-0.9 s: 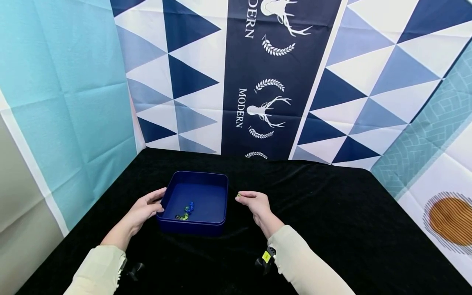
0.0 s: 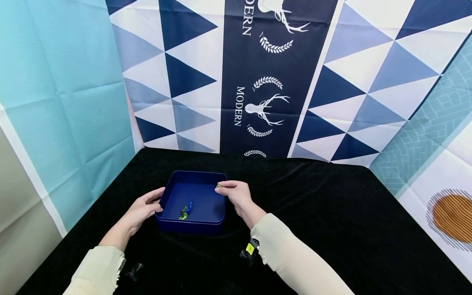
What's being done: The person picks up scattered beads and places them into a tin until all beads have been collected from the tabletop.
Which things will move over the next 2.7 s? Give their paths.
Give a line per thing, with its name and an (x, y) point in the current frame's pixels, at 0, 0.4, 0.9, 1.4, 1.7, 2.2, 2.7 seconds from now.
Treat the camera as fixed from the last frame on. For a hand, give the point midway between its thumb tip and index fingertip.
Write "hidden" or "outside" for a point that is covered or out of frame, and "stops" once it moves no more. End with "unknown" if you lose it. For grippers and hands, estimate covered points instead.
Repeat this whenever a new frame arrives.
green glass bead: (218, 186) (209, 185) (202, 195) hidden hidden hidden hidden
right hand: (225, 187) (215, 186) (210, 187) (212, 187) (219, 189) (235, 193) (249, 196)

